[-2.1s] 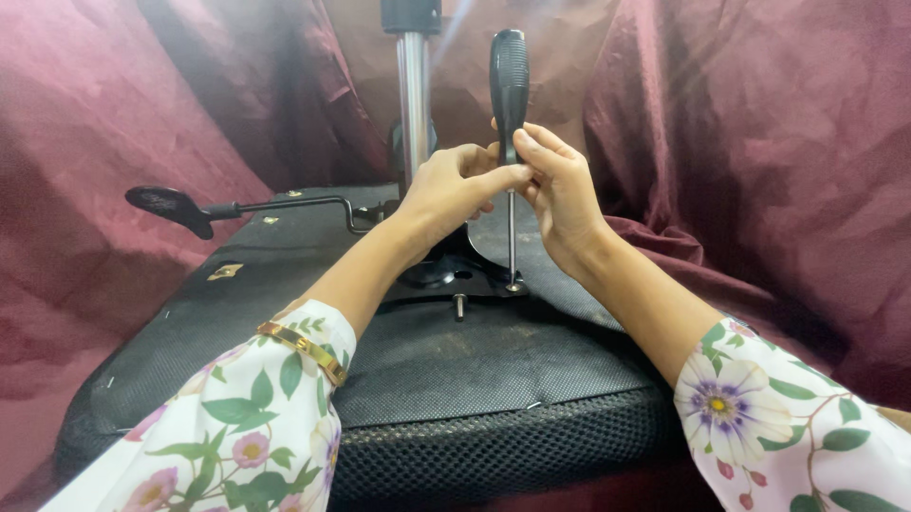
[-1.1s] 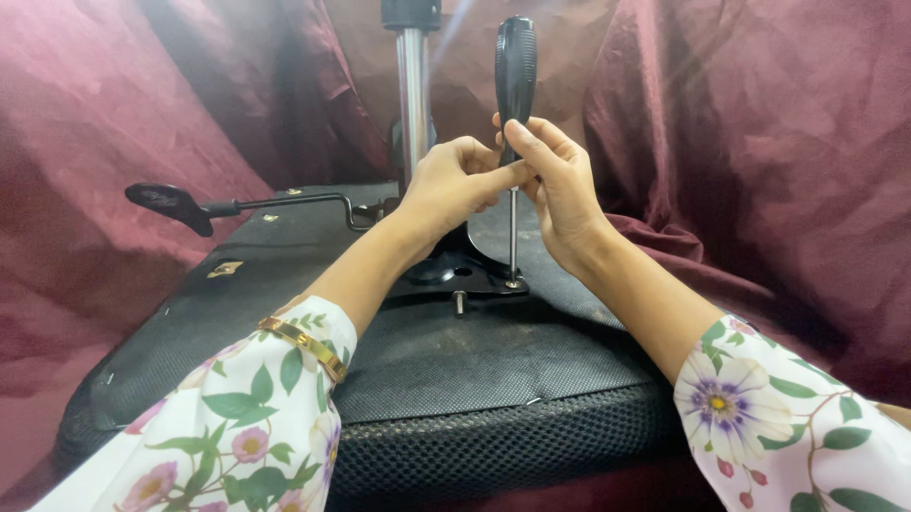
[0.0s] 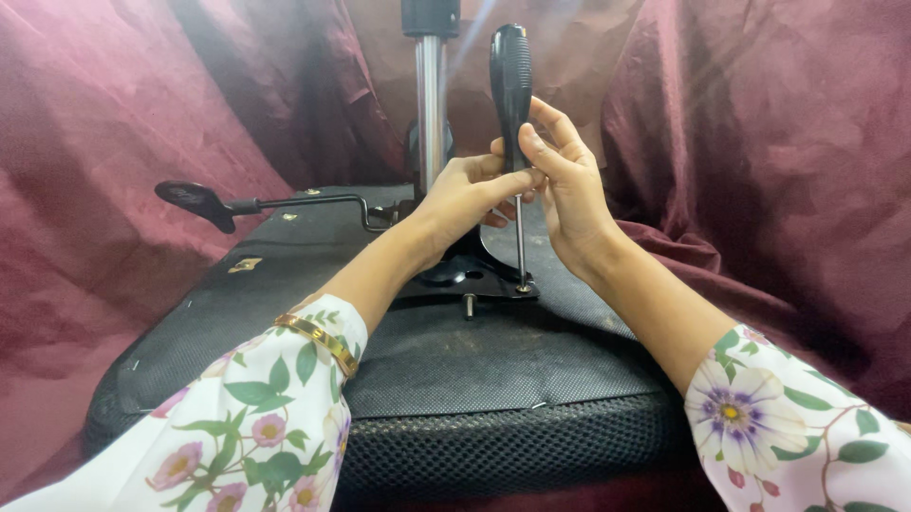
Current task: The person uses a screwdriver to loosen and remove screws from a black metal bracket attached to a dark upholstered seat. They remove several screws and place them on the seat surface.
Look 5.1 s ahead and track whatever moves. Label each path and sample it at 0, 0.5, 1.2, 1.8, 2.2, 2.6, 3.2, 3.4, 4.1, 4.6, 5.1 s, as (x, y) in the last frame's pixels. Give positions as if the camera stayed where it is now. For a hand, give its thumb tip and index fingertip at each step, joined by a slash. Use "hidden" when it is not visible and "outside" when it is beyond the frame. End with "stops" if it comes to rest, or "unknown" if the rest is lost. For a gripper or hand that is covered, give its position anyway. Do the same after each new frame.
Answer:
left hand: (534, 172)/(533, 189) (539, 162)/(526, 184) (531, 159)/(521, 174) (525, 154)/(522, 176) (534, 162)/(491, 192) (529, 166)/(505, 177) (539, 169)/(517, 171) (537, 179)/(504, 182) (527, 154)/(504, 162) (539, 174)/(494, 171) (537, 183)/(493, 185)
right hand: (526, 129)/(519, 101) (562, 109)/(509, 120) (542, 126)/(511, 124) (527, 129)/(509, 113) (515, 139)/(508, 130) (517, 140)/(504, 136) (551, 114)/(521, 122) (531, 118)/(518, 113) (544, 116)/(512, 121) (536, 136)/(521, 137) (545, 124)/(507, 136)

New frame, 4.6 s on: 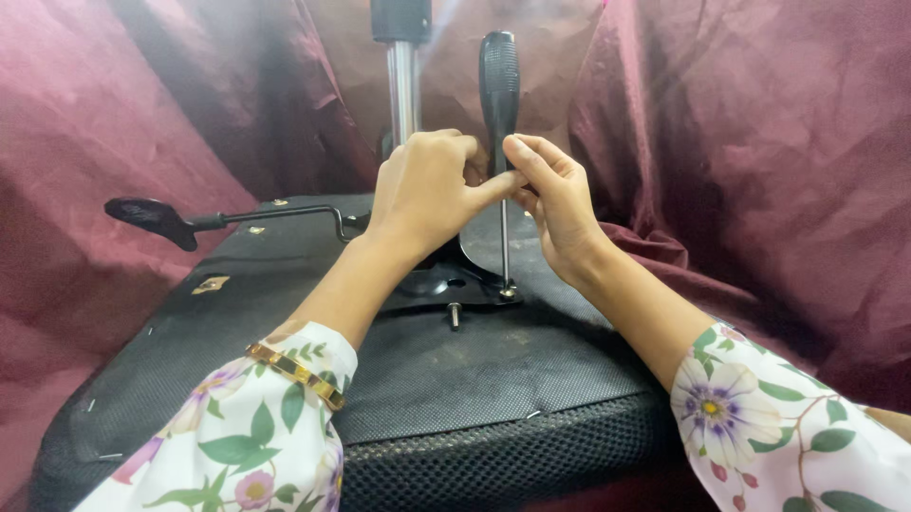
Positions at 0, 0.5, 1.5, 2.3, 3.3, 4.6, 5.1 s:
left hand: (518, 182)/(473, 179) (517, 190)/(472, 193) (496, 143)/(465, 174) (516, 180)/(498, 147) (507, 158)/(502, 161) (520, 174)/(492, 157) (527, 178)/(497, 167)
right hand: (514, 143)/(499, 144) (522, 131)/(484, 144) (521, 128)/(499, 142) (525, 121)/(485, 119) (521, 126)/(474, 130) (503, 142)/(477, 139) (504, 133)/(493, 121)

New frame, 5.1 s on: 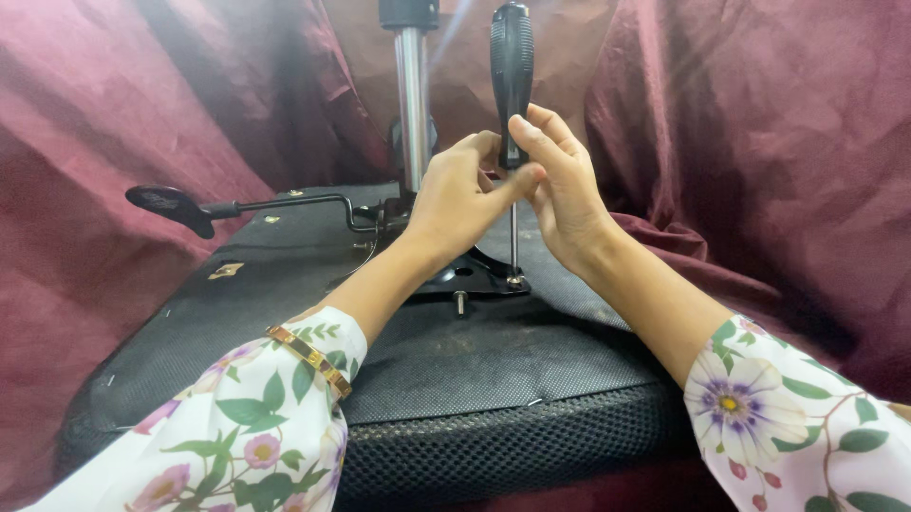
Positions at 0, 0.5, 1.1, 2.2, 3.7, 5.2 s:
left hand: (543, 170)/(513, 159) (516, 146)/(519, 171) (523, 150)/(529, 163) (538, 170)/(489, 177) (538, 155)/(511, 164) (529, 156)/(529, 153)
right hand: (520, 124)/(509, 113) (538, 112)/(505, 125) (534, 122)/(493, 118) (523, 116)/(502, 124) (549, 110)/(504, 122) (552, 110)/(499, 132)

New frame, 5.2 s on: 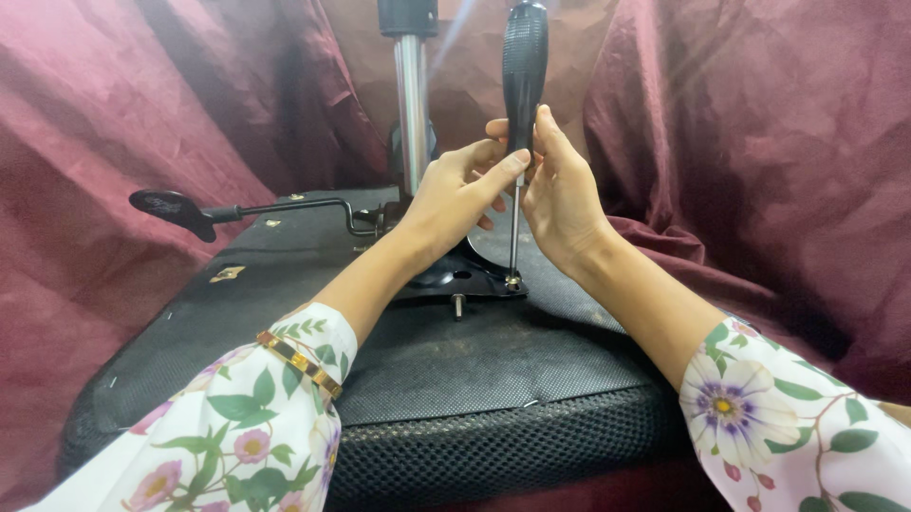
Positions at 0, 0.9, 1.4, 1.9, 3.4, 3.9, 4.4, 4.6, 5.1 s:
left hand: (524, 157)/(525, 154) (530, 163)/(484, 170) (516, 145)/(525, 145) (548, 172)/(529, 164) (514, 143)/(511, 158) (526, 148)/(502, 157) (534, 159)/(505, 162) (519, 139)/(511, 172) (538, 169)/(508, 176)
right hand: (547, 111)/(494, 134) (529, 112)/(503, 125) (534, 103)/(492, 122) (541, 104)/(490, 133) (537, 109)/(497, 109) (541, 108)/(512, 102) (526, 111)/(506, 99) (531, 108)/(495, 103) (522, 113)/(495, 108)

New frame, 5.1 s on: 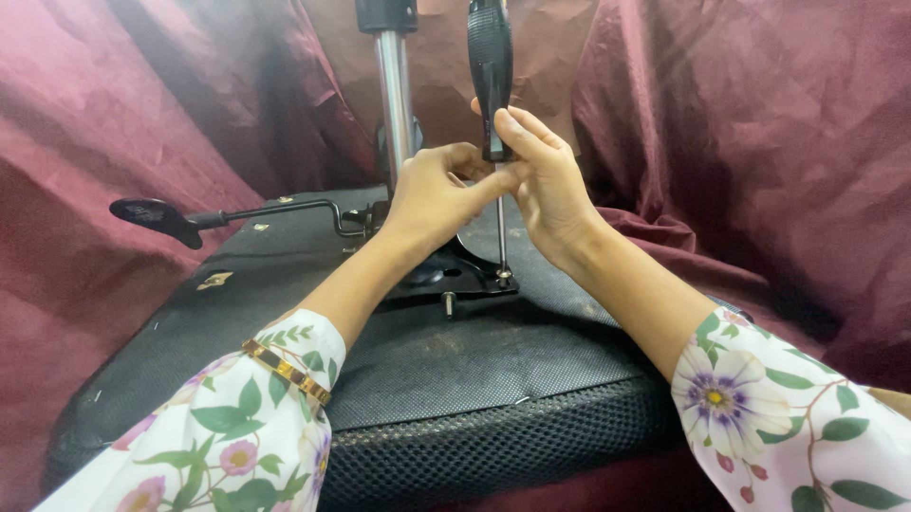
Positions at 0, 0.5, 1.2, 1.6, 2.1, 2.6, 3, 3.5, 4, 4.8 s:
left hand: (522, 171)/(494, 179) (517, 158)/(500, 163) (513, 157)/(480, 165) (501, 147)/(503, 154) (510, 180)/(478, 166) (516, 174)/(495, 173) (497, 157)/(499, 156) (499, 148)/(488, 162) (502, 158)/(476, 167) (501, 156)/(489, 167)
right hand: (504, 116)/(478, 111) (522, 106)/(476, 108) (497, 116)/(481, 117) (511, 118)/(472, 128) (496, 131)/(468, 135) (509, 116)/(470, 129) (510, 117)/(464, 133) (517, 116)/(471, 130) (504, 123)/(496, 115) (510, 119)/(478, 119)

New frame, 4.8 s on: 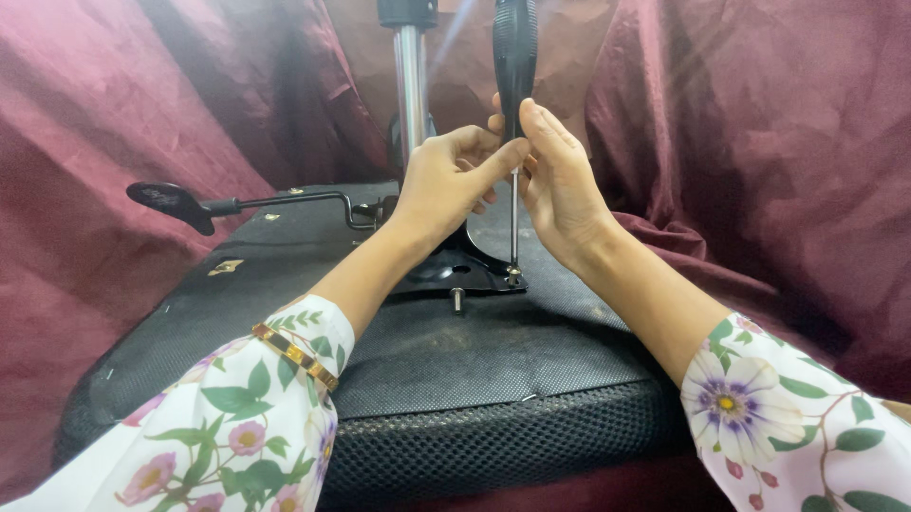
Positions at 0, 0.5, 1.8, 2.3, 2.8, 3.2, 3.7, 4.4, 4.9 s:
black-handled screwdriver: (515, 124) (520, 123) (533, 118) (529, 123) (511, 126) (526, 154) (541, 140) (530, 148) (529, 152)
silver screw: (512, 273) (512, 273) hidden hidden hidden hidden (513, 246) (508, 250) hidden
left hand: (524, 147)/(510, 158) (540, 250)/(525, 240) (522, 291)/(516, 272) (519, 291)/(516, 274) (521, 292)/(521, 271) (520, 280)/(522, 270) (519, 235)/(511, 234) (524, 238)/(494, 244) (509, 252)/(502, 240)
right hand: (536, 110)/(502, 109) (534, 107)/(509, 106) (559, 89)/(501, 105) (548, 97)/(506, 98) (530, 102)/(500, 131) (536, 100)/(508, 131) (562, 98)/(536, 106) (539, 105)/(520, 113) (540, 109)/(520, 118)

